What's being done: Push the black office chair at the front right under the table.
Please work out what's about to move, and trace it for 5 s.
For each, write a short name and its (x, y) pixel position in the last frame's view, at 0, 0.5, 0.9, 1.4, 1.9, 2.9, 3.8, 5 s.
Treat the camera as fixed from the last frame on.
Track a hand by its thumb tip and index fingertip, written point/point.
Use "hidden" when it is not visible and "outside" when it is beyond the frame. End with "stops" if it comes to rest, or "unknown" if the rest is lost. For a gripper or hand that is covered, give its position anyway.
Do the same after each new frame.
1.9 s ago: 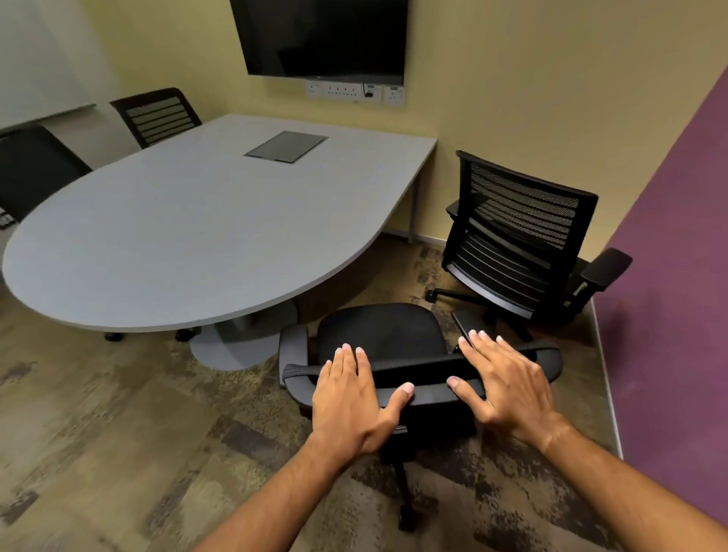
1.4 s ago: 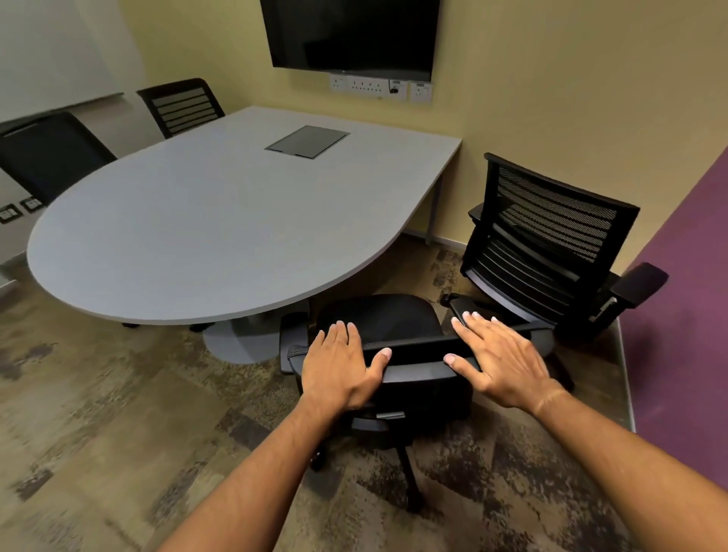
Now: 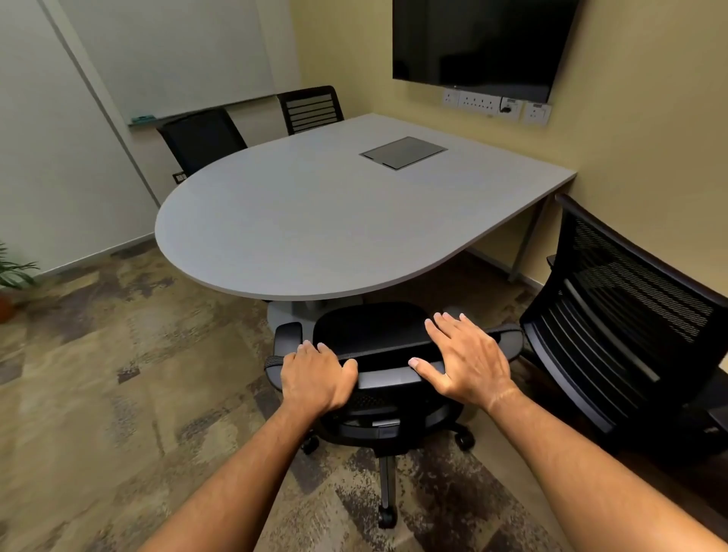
black office chair with gray trim: (384, 385) (374, 366) (361, 355) (362, 346) (356, 342) (351, 324) (368, 303) (471, 263)
left hand: (345, 356)/(318, 360) (354, 334)/(315, 318) (340, 313)/(308, 310) (336, 303)/(305, 287) (330, 296)/(306, 288) (324, 273)/(302, 269) (349, 251)/(322, 241) (437, 234)/(422, 209)
right hand: (413, 357)/(435, 327) (399, 329)/(419, 301) (380, 310)/(396, 281) (379, 296)/(391, 269) (375, 286)/(389, 276) (363, 265)/(380, 258) (386, 241)/(398, 229) (477, 234)/(508, 203)

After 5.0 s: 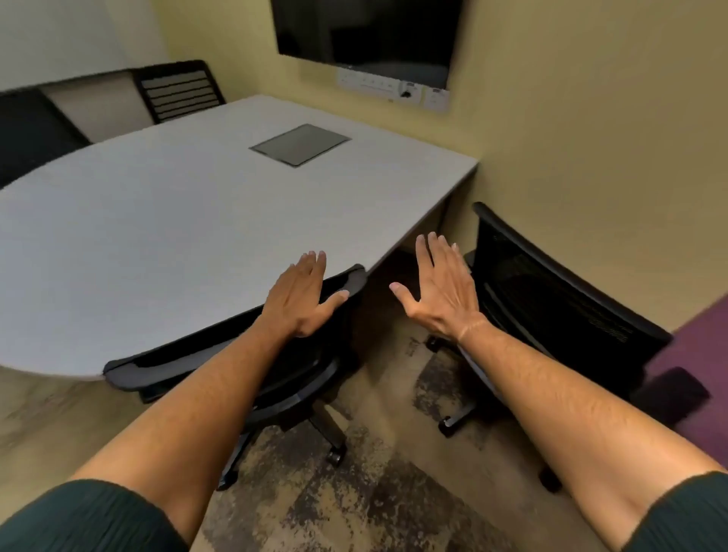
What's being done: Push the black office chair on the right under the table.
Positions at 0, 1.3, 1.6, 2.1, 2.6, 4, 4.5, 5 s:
black office chair with slatted mesh back: (557, 330) (539, 287) (531, 285) (536, 292) (568, 313) (534, 267) (528, 243) (550, 227)
left hand: (344, 288)/(321, 249) (521, 228)/(521, 202) (520, 226)/(496, 230) (515, 238)/(488, 240) (535, 264)/(497, 268) (508, 240)/(464, 243) (503, 221)/(462, 232) (516, 209)/(477, 225)
right hand: (394, 281)/(425, 235) (563, 263)/(607, 270) (563, 262)/(604, 274) (572, 272)/(607, 283) (598, 291)/(624, 292) (569, 239)/(573, 233) (549, 216)/(550, 209) (548, 200)/(537, 192)

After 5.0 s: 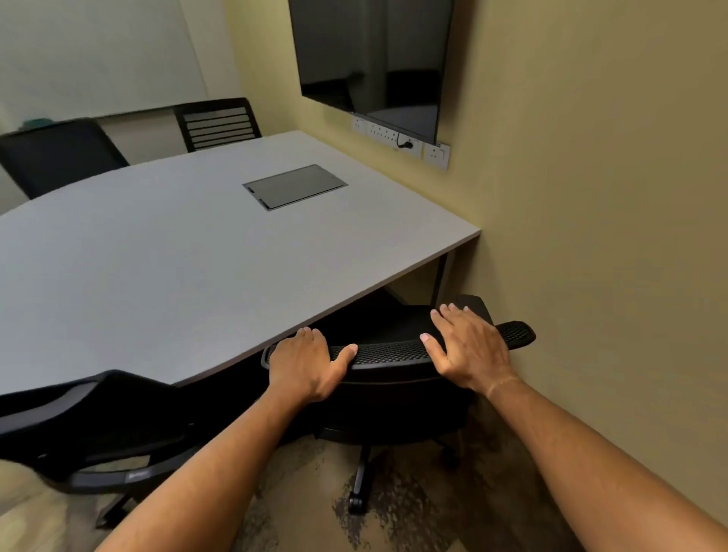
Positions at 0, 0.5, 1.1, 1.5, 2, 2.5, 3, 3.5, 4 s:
black office chair with slatted mesh back: (392, 385) (421, 362) (432, 335) (454, 323) (456, 316) (434, 303) (421, 288) (414, 276) (415, 276)
left hand: (354, 343)/(318, 347) (388, 324)/(348, 357) (409, 304)/(376, 337) (415, 298)/(385, 332) (420, 288)/(367, 299) (398, 276)/(343, 280) (394, 259)/(343, 260) (383, 248)/(334, 249) (384, 247)/(337, 240)
right hand: (427, 336)/(438, 313) (448, 307)/(471, 327) (457, 283)/(471, 296) (459, 274)/(476, 288) (462, 266)/(452, 255) (440, 258)/(435, 248) (430, 241)/(428, 233) (420, 232)/(417, 221) (419, 230)/(413, 204)

